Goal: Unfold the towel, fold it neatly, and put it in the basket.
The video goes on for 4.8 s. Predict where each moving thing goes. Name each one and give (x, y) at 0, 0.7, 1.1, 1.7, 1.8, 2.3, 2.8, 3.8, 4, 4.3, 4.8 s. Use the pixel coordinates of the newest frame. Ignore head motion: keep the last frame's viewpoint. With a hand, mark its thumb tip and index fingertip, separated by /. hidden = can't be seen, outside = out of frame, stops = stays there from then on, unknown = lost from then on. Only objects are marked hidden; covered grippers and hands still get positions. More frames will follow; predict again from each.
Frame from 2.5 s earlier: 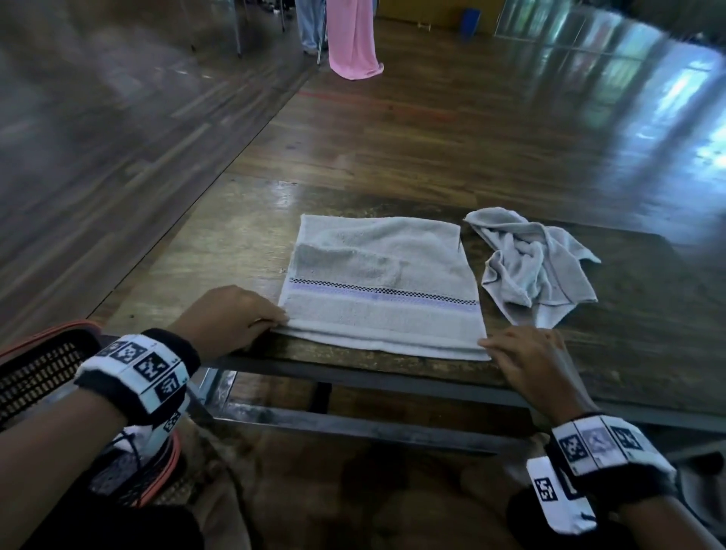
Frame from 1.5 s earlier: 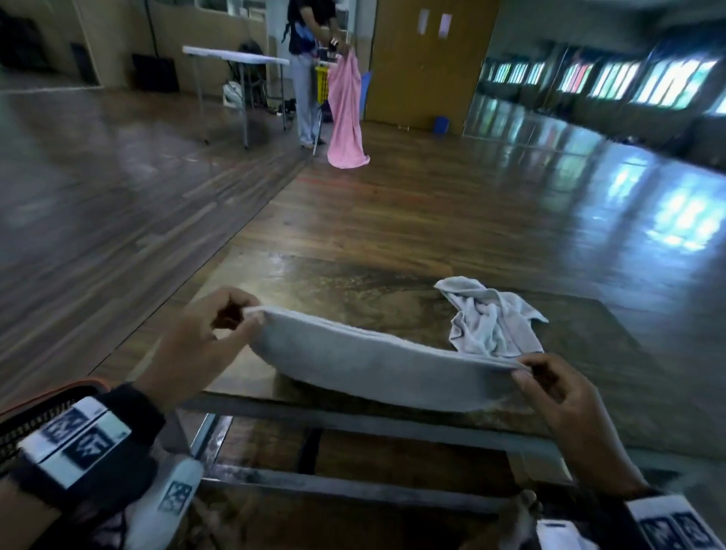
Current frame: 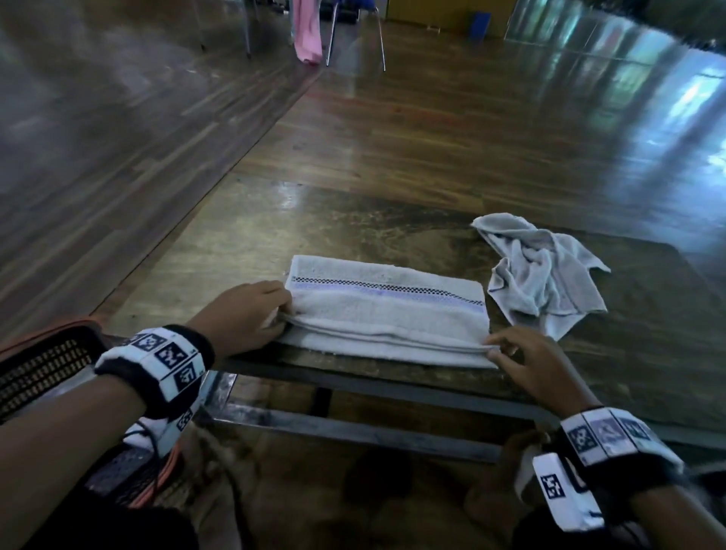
white towel with checkered stripe: (388, 313) (385, 311) (384, 312) (386, 347) (393, 356) (392, 356) (389, 346) (381, 338) (379, 338) (374, 288) (378, 289)
left hand: (279, 324)/(285, 317) (272, 329)/(277, 323) (274, 346)/(284, 333) (268, 365)/(269, 346) (268, 350)/(268, 334) (265, 294)/(274, 295) (330, 264)/(340, 257) (386, 416)/(402, 370) (403, 407)/(403, 357) (356, 327)/(338, 288) (386, 389)/(390, 372)
right hand: (490, 357)/(484, 347) (497, 358)/(491, 343) (488, 373)/(482, 351) (512, 399)/(505, 385) (535, 381)/(531, 371) (538, 349)/(530, 339) (471, 300)/(468, 281) (444, 344)/(459, 306) (448, 346)/(460, 310) (442, 351)/(445, 320) (455, 337)/(466, 340)

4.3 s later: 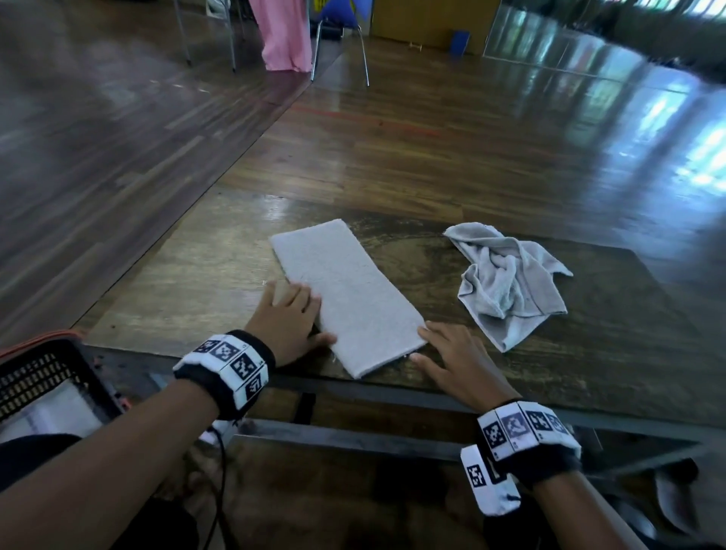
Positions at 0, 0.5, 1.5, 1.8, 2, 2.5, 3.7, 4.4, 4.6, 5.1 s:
white towel with checkered stripe: (347, 295) (350, 295) (395, 352) (385, 351) (382, 352) (379, 364) (380, 362) (377, 361) (376, 361) (372, 347)
left hand: (332, 333)/(316, 296) (359, 391)/(364, 375) (337, 310)/(342, 311) (335, 315)/(331, 314) (331, 313)/(329, 314) (333, 307)/(333, 308) (340, 313)/(350, 316) (333, 310)/(335, 314) (332, 311)/(336, 313) (369, 344)/(355, 305)
right hand: (413, 354)/(417, 325) (426, 340)/(436, 343) (432, 302)/(427, 294) (406, 297)/(406, 297) (402, 298)/(405, 298) (410, 323)/(410, 303) (405, 316)/(406, 313) (408, 309)/(405, 309) (410, 312)/(396, 323) (379, 339)/(389, 309)

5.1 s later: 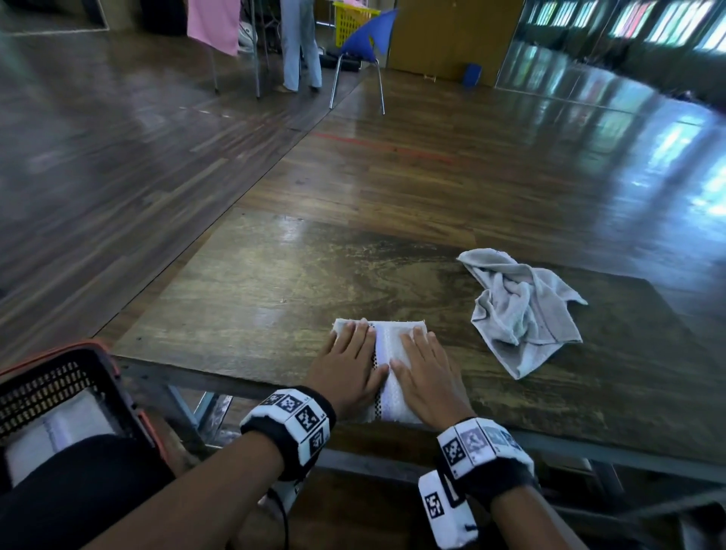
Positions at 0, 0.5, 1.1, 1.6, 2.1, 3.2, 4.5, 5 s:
white towel with checkered stripe: (386, 367) (388, 366) (387, 367) (387, 369) (395, 473) outside (51, 431) (45, 433)
left hand: (383, 364)/(371, 326) (362, 344)/(346, 310) (351, 348)/(332, 363) (350, 351)/(351, 352) (346, 472)/(346, 457) outside (2, 460)/outside (14, 444)/outside
right hand: (394, 360)/(403, 330) (410, 351)/(432, 317) (420, 348)/(429, 369) (418, 363)/(418, 358) (449, 463)/(436, 449) (24, 447)/(8, 452) (86, 403)/(87, 397) (67, 409)/(68, 383)

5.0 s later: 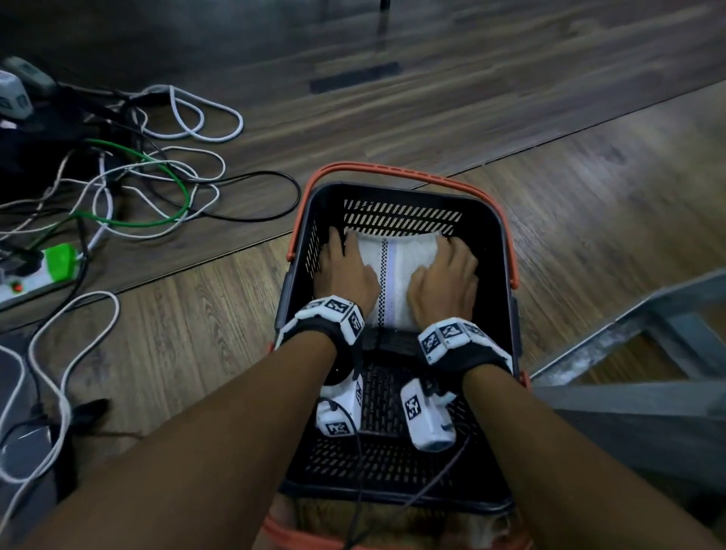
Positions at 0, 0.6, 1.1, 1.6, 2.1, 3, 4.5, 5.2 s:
left hand: (365, 265)/(348, 229) (377, 286)/(366, 259) unknown
right hand: (424, 269)/(441, 236) (400, 288)/(420, 259) unknown

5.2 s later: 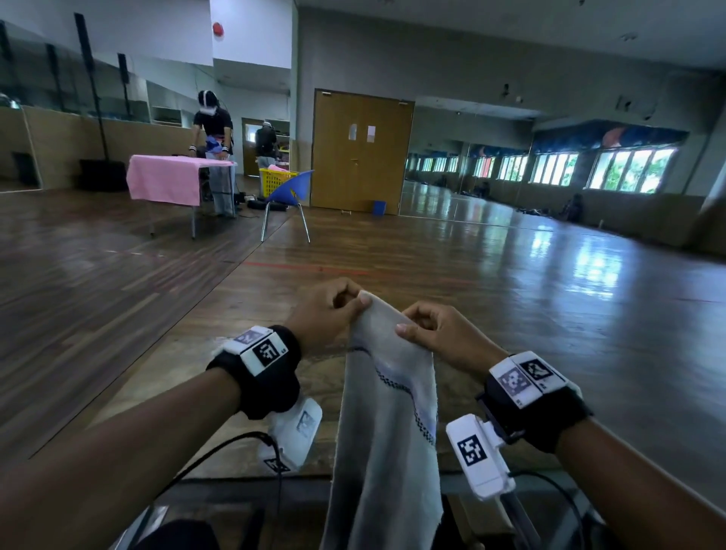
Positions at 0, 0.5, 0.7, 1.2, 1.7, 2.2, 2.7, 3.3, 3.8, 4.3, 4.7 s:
white towel with checkered stripe: (386, 431) (367, 377) (351, 356) (328, 194) (316, 249) (301, 241) (308, 379) (313, 440) (310, 461) stops
left hand: (368, 297)/(366, 303) (276, 203)/(278, 210) (231, 143)/(234, 152) outside (193, 90)/(195, 93) (190, 100)/(191, 104) (223, 295)/(225, 302) (236, 448)/(226, 440) (231, 429)/(226, 427) (214, 456)/(212, 450) (228, 406)/(228, 403)
right hand: (394, 328)/(396, 328) (463, 278)/(461, 279) (486, 226)/(484, 227) outside (457, 111)/(452, 111) (459, 148)/(451, 145) (403, 297)/(398, 297) (380, 433)/(381, 432) (385, 415)/(384, 420) (383, 440)/(380, 440) (384, 403)/(381, 403)

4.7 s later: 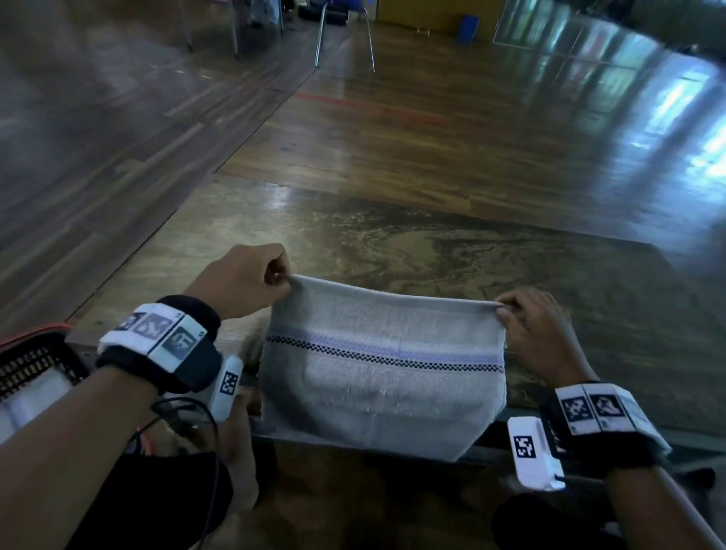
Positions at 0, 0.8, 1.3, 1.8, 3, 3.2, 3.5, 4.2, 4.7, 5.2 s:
white towel with checkered stripe: (383, 370) (384, 367) (386, 369) (392, 369) (426, 522) (432, 529) (481, 280) (391, 380) (388, 358) (387, 357)
left hand: (284, 284)/(283, 281) (297, 307)/(294, 305) (298, 310)/(287, 311) (318, 303)/(310, 301) (240, 369)/(247, 364) (241, 375)/(255, 370) outside/(256, 12) (268, 342)/(268, 340) (290, 305)/(297, 304) (297, 303)/(300, 305)
right hand: (499, 311)/(494, 309) (479, 328)/(478, 326) (480, 329)/(480, 326) (481, 330)/(482, 327) (670, 460)/(662, 433) (684, 468)/(679, 470) outside (522, 384)/(513, 373) (488, 337)/(485, 332) (484, 333)/(483, 330)

